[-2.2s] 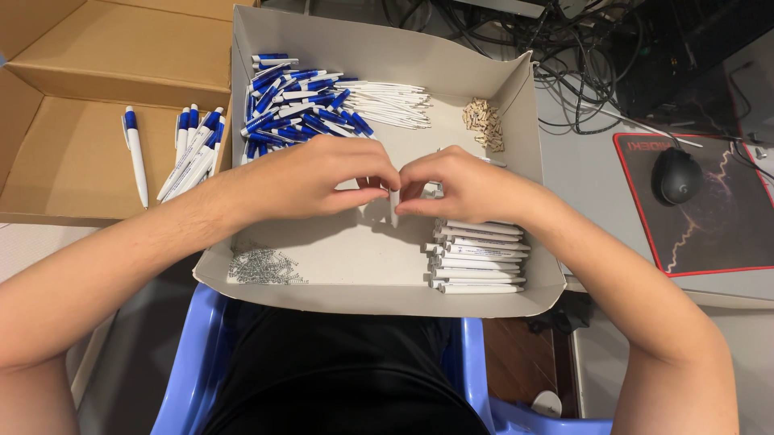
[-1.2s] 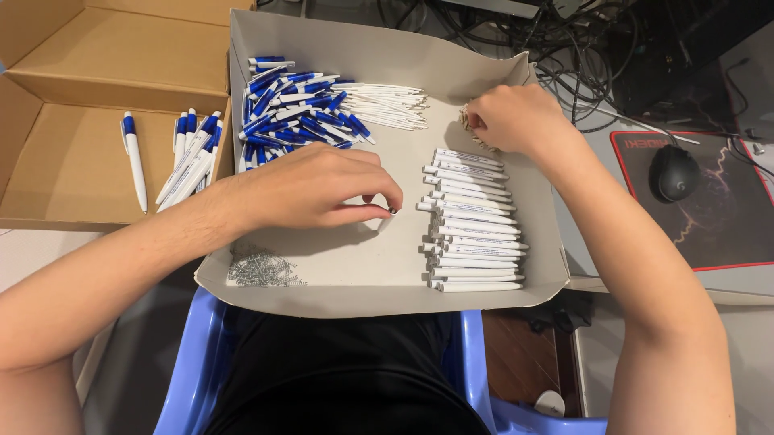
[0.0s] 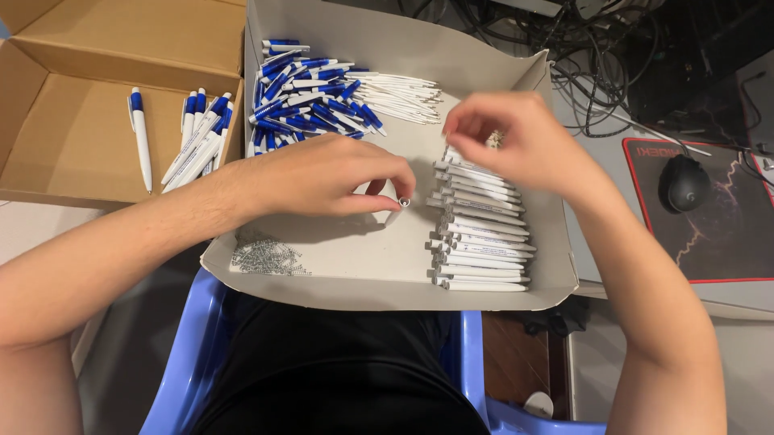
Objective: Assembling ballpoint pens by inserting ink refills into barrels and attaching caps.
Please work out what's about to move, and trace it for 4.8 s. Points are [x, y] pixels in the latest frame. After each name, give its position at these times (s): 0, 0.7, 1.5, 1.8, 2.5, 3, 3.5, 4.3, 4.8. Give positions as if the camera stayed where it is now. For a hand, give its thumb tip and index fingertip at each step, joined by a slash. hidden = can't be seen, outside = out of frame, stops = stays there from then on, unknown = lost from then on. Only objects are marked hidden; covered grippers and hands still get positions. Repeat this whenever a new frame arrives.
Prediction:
white pen barrel: [398, 210] [396, 215] [395, 215] [394, 216] [396, 214] [406, 212] [402, 209] [437, 160] [452, 177]
small beige pen insert: hidden [409, 202] [408, 204] [406, 203] [405, 201] hidden hidden hidden [425, 162]
blue and white pen cap: hidden hidden hidden hidden hidden hidden hidden [345, 179] [379, 154]
left hand: [394, 207]/[401, 200] [398, 205]/[399, 205] [396, 204]/[399, 205] [396, 205]/[398, 206] [392, 202]/[394, 203] [332, 149]/[326, 146] [335, 147]/[322, 139] [332, 150]/[330, 156] [369, 157]/[368, 151]
right hand: [453, 143]/[447, 138] [415, 201]/[409, 201] [414, 203]/[408, 202] [414, 200]/[406, 200] [412, 199]/[402, 203] [417, 204]/[415, 200] [412, 210]/[412, 193] [439, 167]/[427, 145] [436, 169]/[420, 162]

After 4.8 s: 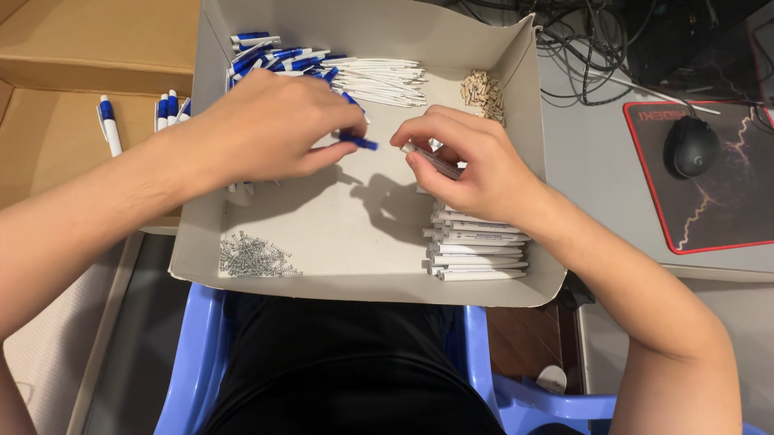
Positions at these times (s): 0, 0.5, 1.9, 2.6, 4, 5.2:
white pen barrel: [433, 161] [428, 166] [426, 177] [423, 177] [416, 185] [402, 194]
blue and white pen cap: [358, 141] [364, 141] [369, 172] [367, 172] hidden [345, 192]
left hand: [348, 145]/[347, 139] [352, 141]/[354, 134] [368, 178]/[367, 166] [381, 184]/[379, 166] [359, 182]/[362, 190] [361, 199]/[362, 196]
right hand: [416, 154]/[398, 148] [405, 161]/[387, 149] [403, 186]/[408, 167] [406, 192]/[409, 163] [448, 197]/[433, 184] [445, 193]/[431, 207]

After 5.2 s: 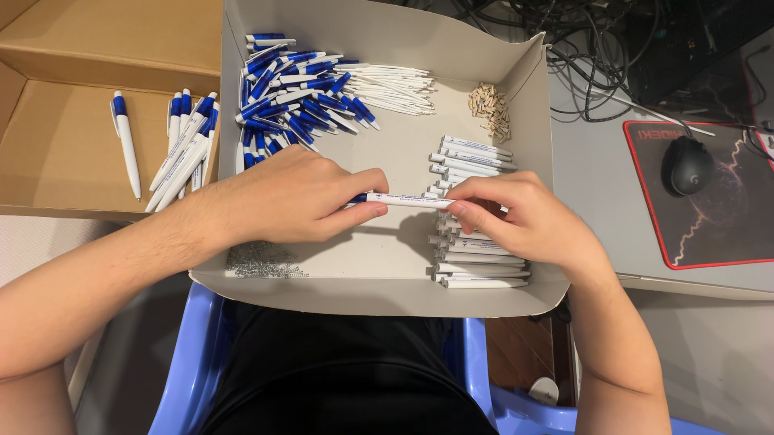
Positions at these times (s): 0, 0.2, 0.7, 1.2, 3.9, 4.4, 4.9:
left hand: [375, 206]/[375, 203] [376, 207]/[376, 204] [376, 209]/[378, 203] [376, 196]/[377, 206] [153, 297]/[152, 291] [157, 228]/[164, 232] [232, 150]/[251, 165]
right hand: [457, 203]/[442, 216] [456, 199]/[446, 220] [452, 198]/[458, 228] [451, 208]/[441, 210] unknown

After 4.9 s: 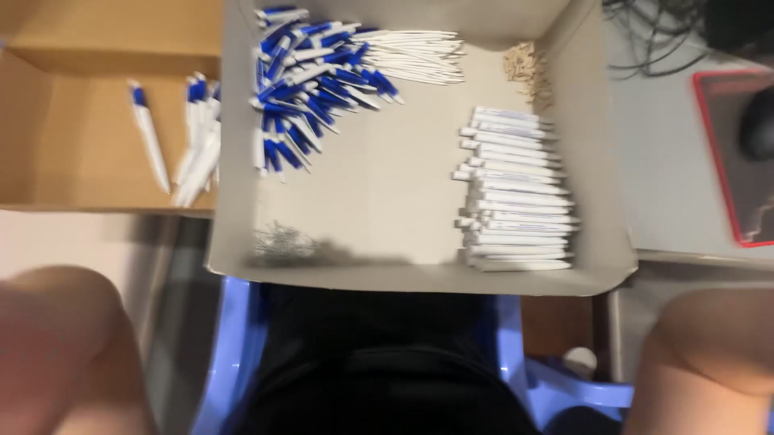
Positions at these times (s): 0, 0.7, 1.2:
left hand: [258, 153]/[277, 167] [390, 177]/[376, 192] [380, 191]/[397, 174]

